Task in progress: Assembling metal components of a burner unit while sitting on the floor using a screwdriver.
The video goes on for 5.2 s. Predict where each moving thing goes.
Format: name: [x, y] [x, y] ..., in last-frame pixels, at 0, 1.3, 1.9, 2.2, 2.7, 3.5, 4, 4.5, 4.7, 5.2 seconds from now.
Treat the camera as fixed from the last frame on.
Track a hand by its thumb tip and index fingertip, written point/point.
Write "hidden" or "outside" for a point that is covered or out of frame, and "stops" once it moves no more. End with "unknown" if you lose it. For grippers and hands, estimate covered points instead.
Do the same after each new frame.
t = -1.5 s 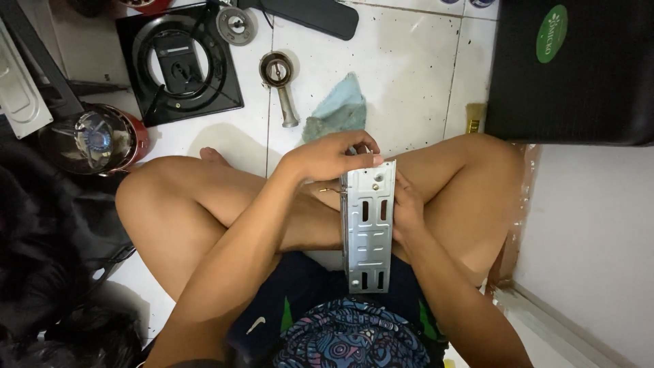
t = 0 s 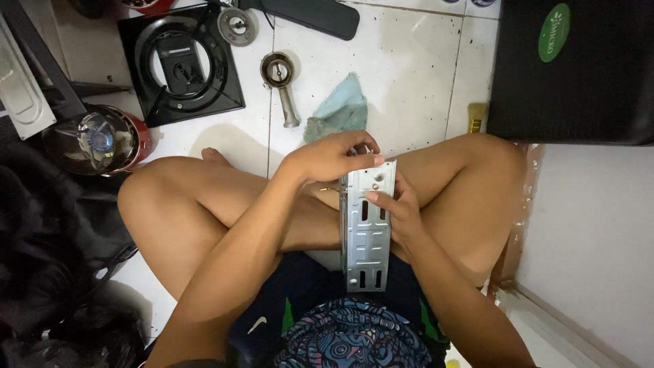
left hand: [376, 159]/[374, 155] [376, 158]/[375, 153] [376, 159]/[374, 154] [377, 158]/[375, 152] [377, 157]/[375, 154] [374, 130]/[378, 127] [363, 159]/[369, 127] [367, 173]/[365, 148] [367, 180]/[372, 153] [365, 182]/[369, 157]
right hand: [365, 197]/[375, 175] [368, 192]/[375, 173] [368, 190]/[376, 172] [367, 188]/[376, 174] [369, 188]/[376, 175] [371, 187]/[379, 168] [373, 180]/[383, 163] [374, 183]/[383, 164] stops

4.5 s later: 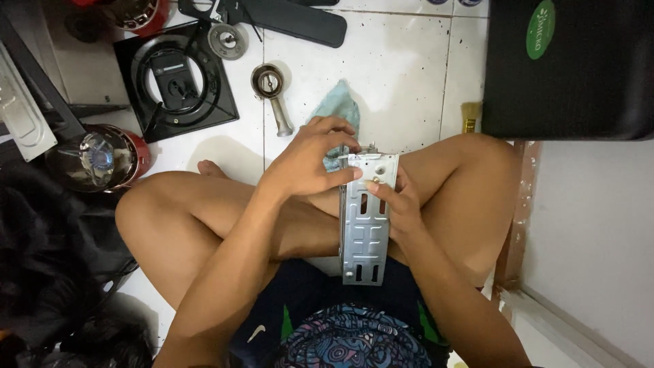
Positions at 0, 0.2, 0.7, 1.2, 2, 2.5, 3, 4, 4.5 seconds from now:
left hand: [358, 176]/[356, 152] [358, 183]/[362, 156] [356, 185]/[359, 160] [358, 182]/[373, 150] [360, 177]/[370, 154] [359, 176]/[368, 158] [360, 177]/[369, 159] [359, 177]/[370, 156] [255, 105]/[254, 93]
right hand: [367, 185]/[377, 166] [368, 187]/[377, 166] [366, 189]/[376, 162] [365, 191]/[375, 160] [366, 191]/[374, 163] [367, 191]/[376, 165] [366, 192]/[375, 164] [366, 195]/[376, 158] [386, 187]/[387, 158]

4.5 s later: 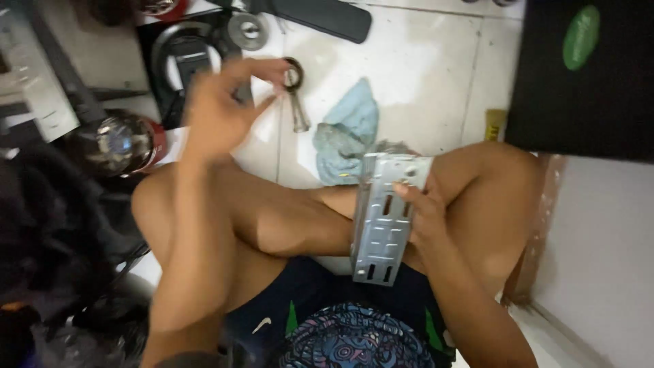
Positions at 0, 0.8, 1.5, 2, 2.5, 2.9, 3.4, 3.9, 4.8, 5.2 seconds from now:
silver slotted metal burner chassis: [388, 217] [389, 180] [382, 184] [374, 190] [373, 188] [374, 188] [376, 192] stops
left hand: [280, 98]/[280, 86] [166, 114]/[170, 114] [268, 94]/[277, 79] [367, 110]/[381, 104] [378, 118]/[388, 115] [368, 116]/[381, 112] [370, 114]/[390, 112] [378, 119]/[397, 117] [378, 117]/[400, 112] [376, 118]/[397, 111]
right hand: [401, 190]/[405, 161] [403, 150]/[418, 137] [388, 150]/[399, 136] [376, 150]/[385, 138] [374, 148]/[382, 137] [375, 147]/[384, 135] [378, 156]/[388, 140] [384, 167]/[390, 147] [380, 167]/[391, 144] [374, 166]/[387, 144]

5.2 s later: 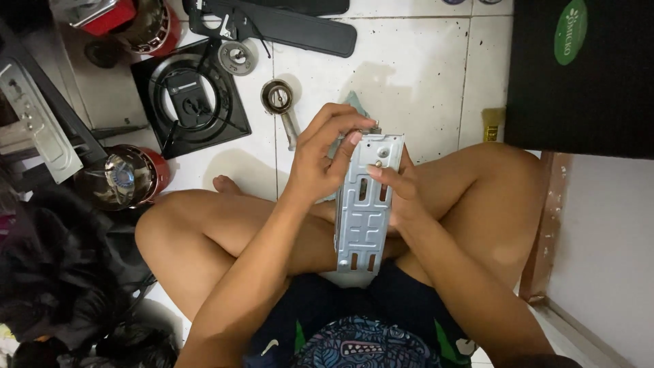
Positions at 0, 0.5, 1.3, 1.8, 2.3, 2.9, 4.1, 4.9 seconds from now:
right hand: [363, 175]/[376, 152] [365, 172]/[376, 146] [372, 173]/[383, 147] [374, 174]/[385, 149] [372, 178]/[383, 152] [370, 174]/[381, 150] [363, 175]/[378, 153] [367, 178]/[379, 167]

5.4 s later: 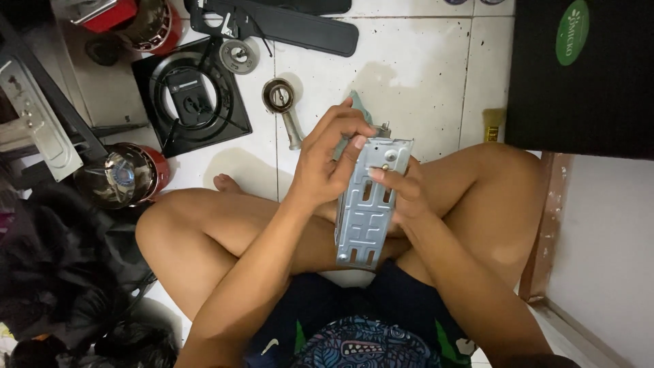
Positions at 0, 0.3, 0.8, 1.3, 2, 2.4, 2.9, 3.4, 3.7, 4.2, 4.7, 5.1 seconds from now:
left hand: [362, 132]/[375, 131] [363, 136]/[373, 133] [368, 137]/[377, 135] [369, 136]/[378, 133] [371, 141]/[379, 138] [374, 141]/[381, 138] [371, 139]/[379, 138] [371, 140]/[377, 141] [372, 142]/[379, 141] [377, 143]/[382, 140] stops
right hand: [365, 175]/[378, 165] [365, 174]/[377, 166] [374, 175]/[380, 164] [374, 177]/[380, 164] stops

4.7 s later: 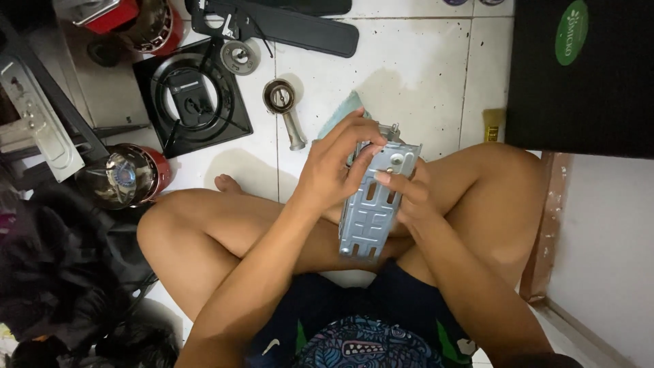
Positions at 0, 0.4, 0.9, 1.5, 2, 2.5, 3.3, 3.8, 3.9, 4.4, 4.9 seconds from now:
right hand: [379, 180]/[388, 163] [378, 181]/[386, 160] [376, 181]/[386, 160] [377, 181]/[384, 162] [375, 182]/[384, 160] [368, 177]/[383, 156] [372, 173]/[383, 159] [384, 168]/[386, 152] [386, 169]/[390, 157] [382, 167]/[385, 154] [380, 168]/[385, 157]

